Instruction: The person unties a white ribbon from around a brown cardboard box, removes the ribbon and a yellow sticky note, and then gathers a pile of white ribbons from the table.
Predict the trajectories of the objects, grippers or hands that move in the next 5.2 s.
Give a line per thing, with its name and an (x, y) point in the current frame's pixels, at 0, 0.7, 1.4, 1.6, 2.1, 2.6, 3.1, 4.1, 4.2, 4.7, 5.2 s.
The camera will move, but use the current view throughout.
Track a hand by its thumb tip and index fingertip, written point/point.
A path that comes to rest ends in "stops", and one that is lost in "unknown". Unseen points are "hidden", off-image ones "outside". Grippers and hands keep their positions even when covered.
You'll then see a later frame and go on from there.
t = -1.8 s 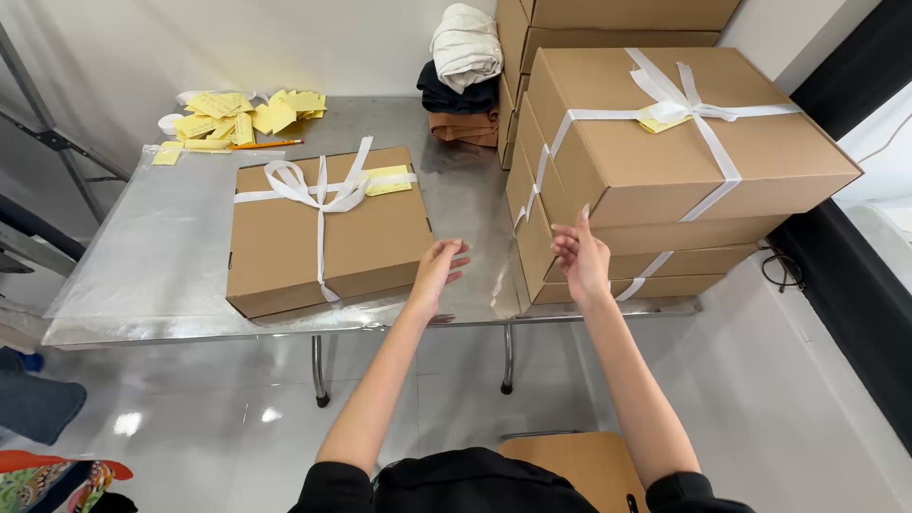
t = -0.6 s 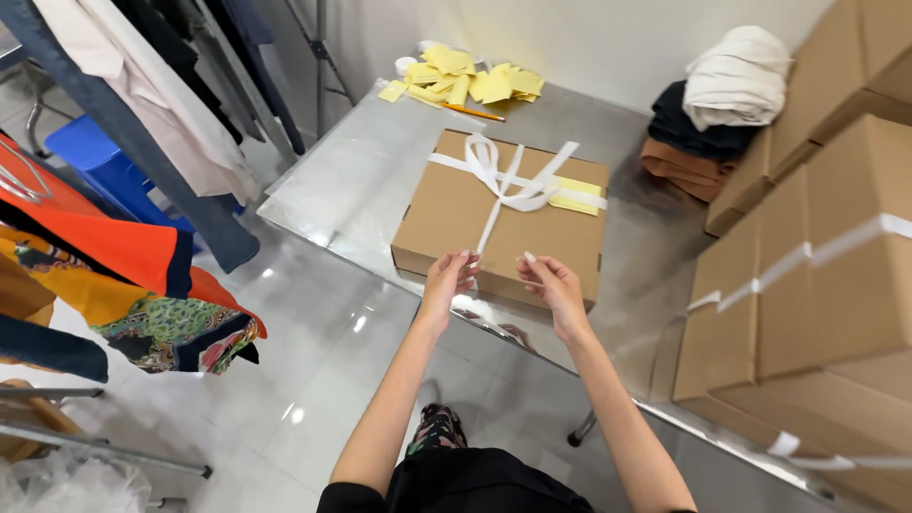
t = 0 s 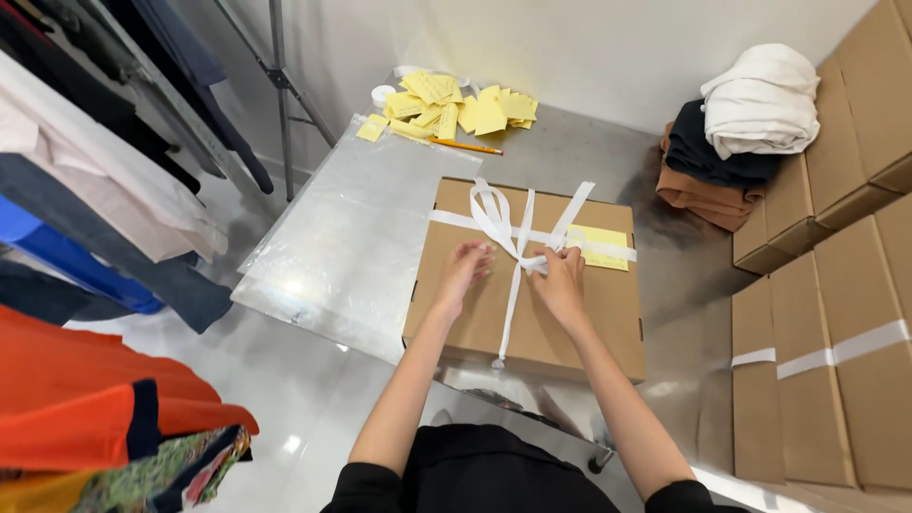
white ribbon: (522, 256) (495, 240) (508, 238) (501, 233) (520, 233) (521, 229) (512, 220) (531, 221) (530, 223) (510, 206) (466, 198)
left hand: (487, 246)/(486, 243) (486, 228)/(475, 219) (450, 185)/(446, 188) (428, 175)/(427, 176) (468, 188)/(459, 180) (508, 240)/(510, 231) (495, 211)/(491, 208) (522, 236)/(511, 239) (541, 251)/(517, 248) (498, 216)/(491, 210) (470, 213)/(458, 197)
right hand: (533, 275)/(537, 254) (516, 231)/(525, 240) (568, 187)/(561, 177) (590, 188)/(580, 175) (551, 215)/(540, 201) (537, 235)/(531, 230) (525, 231)/(524, 233) (551, 220)/(567, 201) (546, 225)/(567, 204) (533, 188)/(527, 198) (511, 270)/(507, 264)

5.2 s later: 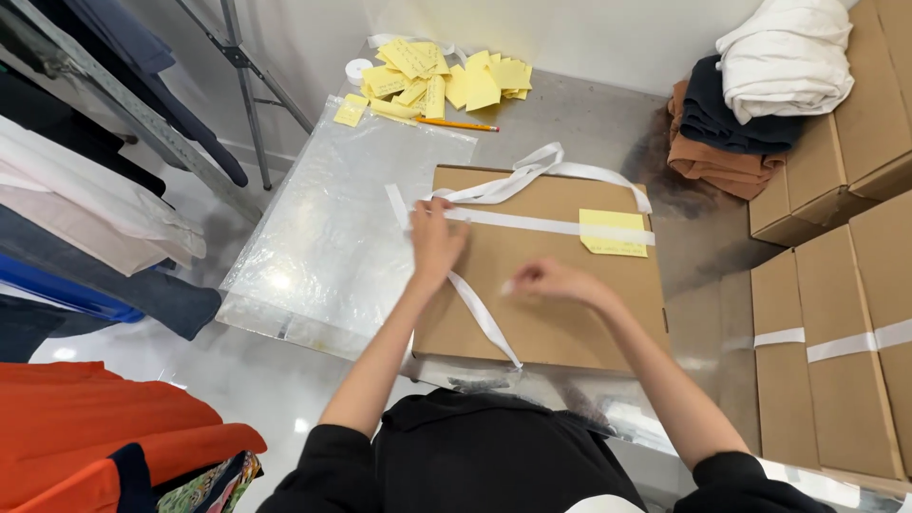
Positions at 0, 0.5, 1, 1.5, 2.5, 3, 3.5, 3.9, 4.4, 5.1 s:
white ribbon: (459, 211) (468, 230) (505, 246) (466, 270) (468, 261) (463, 253) (467, 260) (468, 265) (465, 260) (459, 252)
left hand: (465, 227)/(450, 210) (500, 296)/(497, 298) (529, 372)/(532, 366) (505, 378)/(503, 376) (528, 335)/(534, 330) (523, 325)/(526, 313) (511, 320)/(517, 313) (506, 330)/(515, 324) (497, 337)/(501, 327) (488, 341)/(492, 330)
right hand: (518, 293)/(512, 282) (533, 301)/(528, 294) (559, 316)/(552, 308) (527, 414)/(521, 387) (543, 326)/(541, 319) (533, 323)/(533, 311) (523, 331)/(527, 317) (524, 336)/(521, 325) (515, 338)/(509, 332) (505, 336)/(499, 332)

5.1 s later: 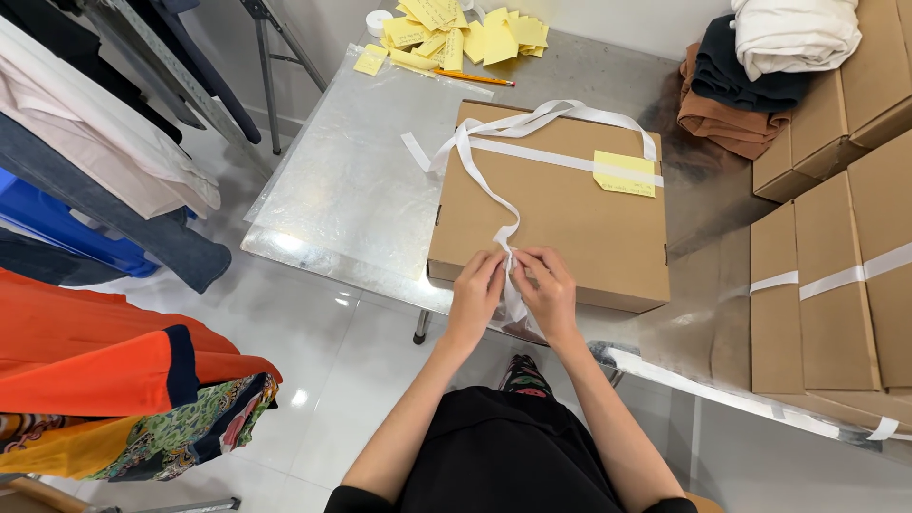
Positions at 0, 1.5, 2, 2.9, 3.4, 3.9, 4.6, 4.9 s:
left hand: (503, 265)/(507, 256) (471, 267)/(475, 261) (470, 276)/(471, 272) (476, 270)/(476, 267) (482, 267)/(481, 261) stops
right hand: (520, 259)/(514, 254) (486, 265)/(482, 264) (479, 275)/(481, 273) (481, 268)/(480, 266) (488, 262)/(485, 260) (496, 267)/(491, 264) stops

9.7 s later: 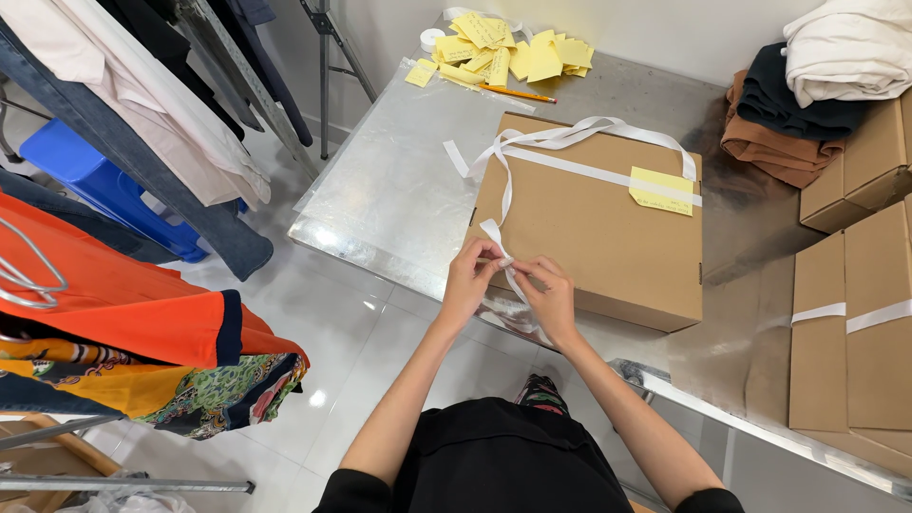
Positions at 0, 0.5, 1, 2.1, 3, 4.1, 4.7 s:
white ribbon: (509, 182) (511, 191) (508, 186) (509, 189) (518, 193) stops
left hand: (508, 259)/(502, 258) (509, 267)/(506, 262) (512, 263)/(506, 259) (504, 262)/(497, 259) (532, 282)/(525, 278) (506, 267)/(505, 269) (517, 266)/(510, 267)
right hand: (511, 271)/(508, 263) (509, 270)/(511, 259) (512, 266)/(516, 265) (499, 270)/(506, 263) (527, 284)/(531, 282) (513, 270)/(512, 270) (517, 270)/(518, 269)

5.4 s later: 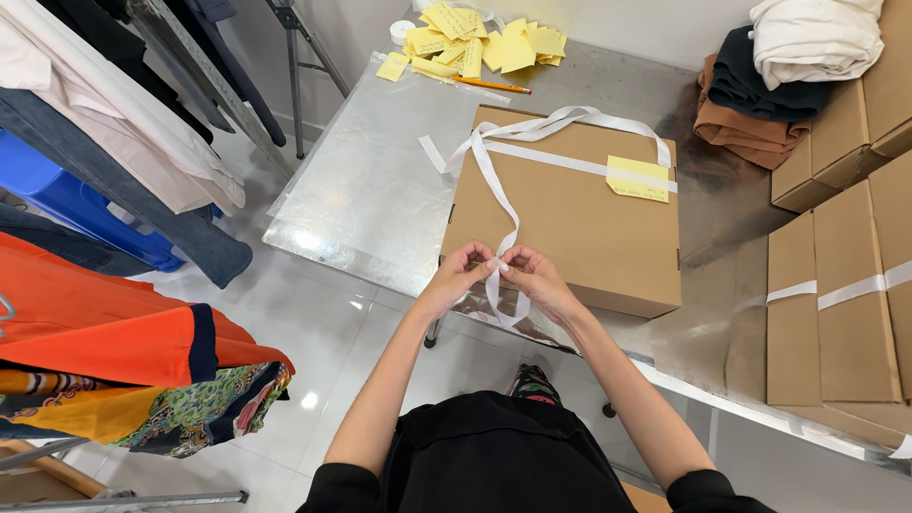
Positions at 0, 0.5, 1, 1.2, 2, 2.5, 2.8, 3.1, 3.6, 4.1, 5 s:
left hand: (498, 261)/(492, 259) (495, 250)/(495, 255) (504, 260)/(501, 258) (499, 267)/(499, 264) (482, 242)/(482, 253) (483, 255)/(487, 257) (484, 264)/(484, 267) (483, 262)/(486, 263) (477, 246)/(474, 251) (471, 236)/(469, 237) (467, 251)/(464, 254)
right hand: (496, 264)/(502, 260) (497, 261)/(501, 260) (497, 262)/(500, 259) (496, 269)/(498, 263) (491, 245)/(496, 245) (485, 259)/(491, 252) (484, 266)/(492, 261) (482, 265)/(485, 266) (476, 244)/(473, 249) (472, 245)/(476, 242) (479, 247)/(485, 247)

